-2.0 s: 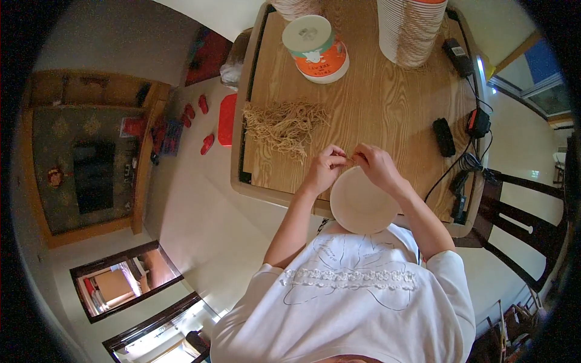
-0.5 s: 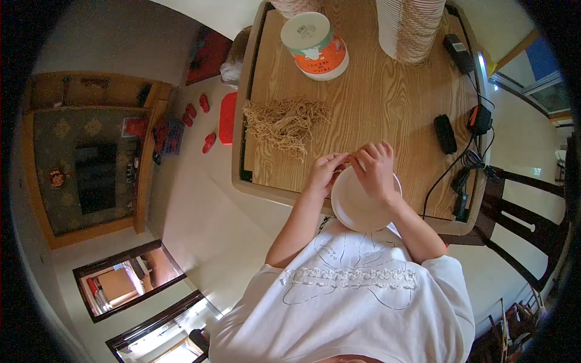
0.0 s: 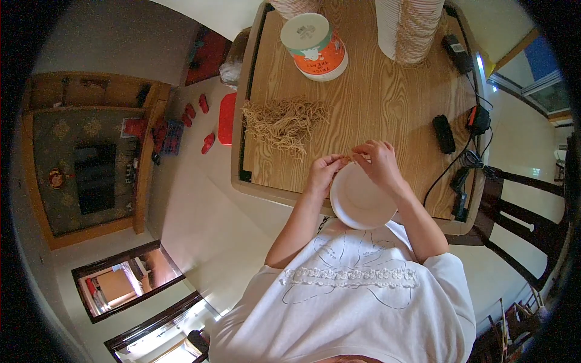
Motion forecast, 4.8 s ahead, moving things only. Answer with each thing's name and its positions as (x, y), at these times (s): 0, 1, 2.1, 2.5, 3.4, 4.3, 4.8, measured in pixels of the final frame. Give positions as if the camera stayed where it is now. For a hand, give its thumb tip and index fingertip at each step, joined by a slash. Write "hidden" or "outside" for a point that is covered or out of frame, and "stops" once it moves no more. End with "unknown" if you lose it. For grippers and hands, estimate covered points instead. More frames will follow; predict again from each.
orange and green paper bucket with white inside: (363, 194) (362, 195) (373, 195) (374, 193) (372, 193) (373, 193) (384, 189)
piece of tan twine: (350, 155) (347, 155) (361, 159) (363, 153) (362, 154) (360, 156) (372, 151)
left hand: (342, 158)/(346, 157) (343, 157)/(343, 156) (355, 161)/(355, 160) (360, 157)/(361, 152) (362, 157)/(363, 154) (354, 158)/(357, 158) (368, 151)/(370, 149)
right hand: (360, 153)/(356, 150) (350, 156)/(353, 148) (364, 159)/(363, 153) (368, 155)/(367, 150) (366, 156)/(366, 151) (367, 155)/(367, 151) (375, 151)/(372, 148)

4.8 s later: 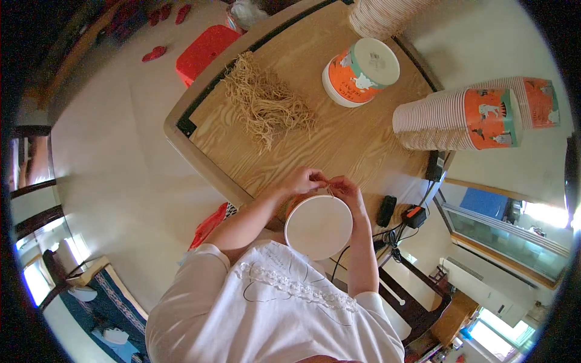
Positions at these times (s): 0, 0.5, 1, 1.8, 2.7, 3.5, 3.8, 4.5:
left hand: (324, 185)/(326, 184) (327, 186)/(329, 182) (324, 179)/(324, 179) (322, 172)/(321, 169) (323, 183)/(322, 182) (325, 186)/(324, 182) (321, 183)/(318, 180) (322, 182)/(317, 180)

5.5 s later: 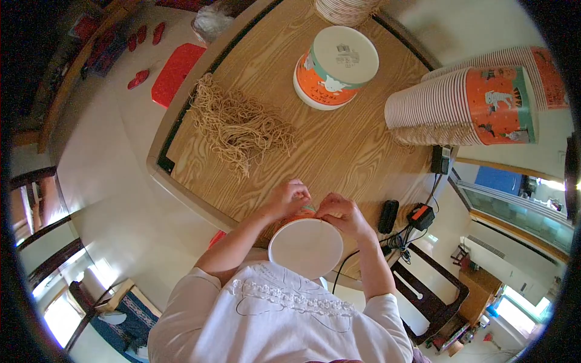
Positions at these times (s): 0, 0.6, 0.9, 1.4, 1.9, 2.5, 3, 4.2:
piece of tan twine: (313, 209) (312, 211) (320, 213) (316, 236) (313, 238) (310, 237) (304, 219) (305, 234)
left hand: (310, 201)/(306, 199) (309, 203)/(305, 201) (314, 214)/(322, 207) (315, 228)/(318, 224) (309, 241)/(311, 232) (302, 234)/(307, 230) (298, 218)/(299, 214) (296, 224)/(300, 220)
right hand: (321, 218)/(319, 216) (324, 220)/(320, 218) (324, 228)/(324, 219) (316, 246)/(323, 241) (317, 250)/(320, 243) (313, 249)/(318, 244) (315, 230)/(315, 224) (314, 251)/(312, 240)

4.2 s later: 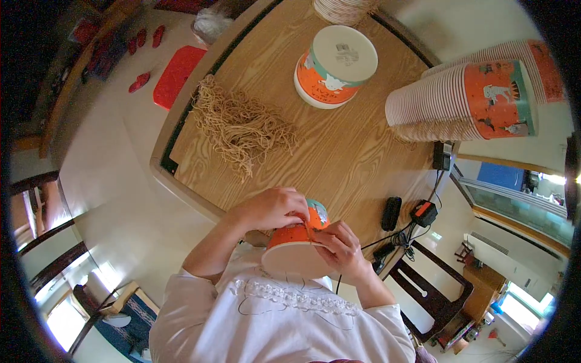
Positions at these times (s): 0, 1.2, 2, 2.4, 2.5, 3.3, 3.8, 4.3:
orange and green paper bucket with white inside: (299, 246) (312, 248) (309, 231) (302, 210) (292, 215) (278, 264) stops
piece of tan twine: (309, 231) (270, 224) (267, 254) (277, 246) (272, 243) (268, 257) (281, 264) (293, 270)
left hand: (300, 222)/(304, 218) (268, 217)/(271, 219) (234, 251)/(253, 246) (266, 247)/(285, 235) (259, 242)/(276, 231) (258, 262)/(267, 248) (282, 287)/(280, 270) (276, 271)/(275, 268)
right hand: (318, 248)/(315, 237) (343, 233)/(336, 233) (319, 261)/(318, 254) (334, 209)/(336, 202) (324, 222)/(324, 217) (285, 272)/(289, 268) (275, 288)/(278, 284) (313, 273)/(316, 271)

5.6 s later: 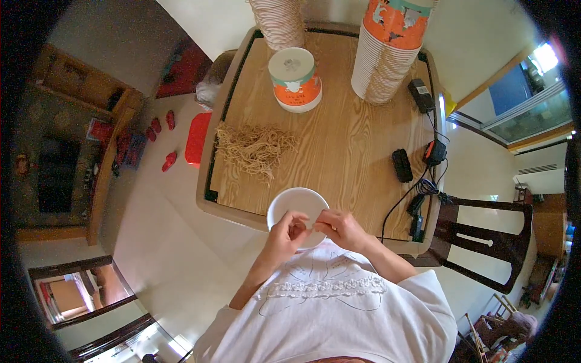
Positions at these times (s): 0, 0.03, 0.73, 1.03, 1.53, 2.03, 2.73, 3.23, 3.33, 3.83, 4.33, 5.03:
orange and green paper bucket with white inside: (299, 216) (299, 216) (298, 214) (299, 215) (298, 216) (298, 216) (298, 218) (298, 218) (297, 218) (298, 219) (312, 220) (357, 219)
piece of tan twine: (310, 229) (312, 228) (317, 224) (319, 223) (319, 224) (320, 223) (326, 210) (325, 206) (325, 206) (325, 206) (323, 187) (337, 194)
left hand: (309, 228)/(308, 226) (310, 229)/(308, 226) (316, 229)/(313, 225) (313, 227)/(311, 225) (314, 228)/(314, 222) (314, 226)/(313, 222) (318, 218)/(317, 215) (320, 210)/(319, 208) (320, 210)/(319, 208) (321, 209)/(321, 206) (319, 192)/(316, 188) (337, 203)/(333, 200)
right hand: (318, 227)/(320, 227) (318, 227)/(321, 226) (321, 227)/(325, 227) (326, 221)/(327, 217) (324, 228)/(324, 223) (324, 225)/(325, 220) (333, 214)/(334, 212) (336, 204)/(334, 201) (335, 205)/(334, 202) (332, 208)/(330, 203) (331, 188)/(331, 185) (338, 181)/(338, 180)

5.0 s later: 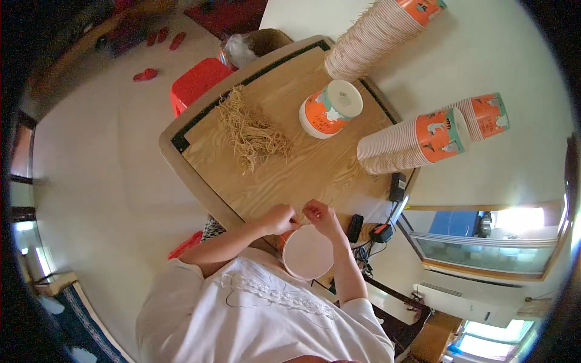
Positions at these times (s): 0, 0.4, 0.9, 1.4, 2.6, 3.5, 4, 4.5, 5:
left hand: (299, 228)/(296, 223) (299, 222)/(303, 219) (305, 222)/(305, 218) (309, 212)/(309, 216) (306, 216)/(305, 214) (304, 215)/(303, 214) (302, 217)/(301, 217) (299, 216)/(299, 215) (306, 217)/(305, 212)
right hand: (307, 211)/(307, 210) (312, 216)/(311, 214) (312, 214)/(312, 213) (314, 218)/(315, 218) (313, 218)/(313, 217) (308, 219)/(312, 210) stops

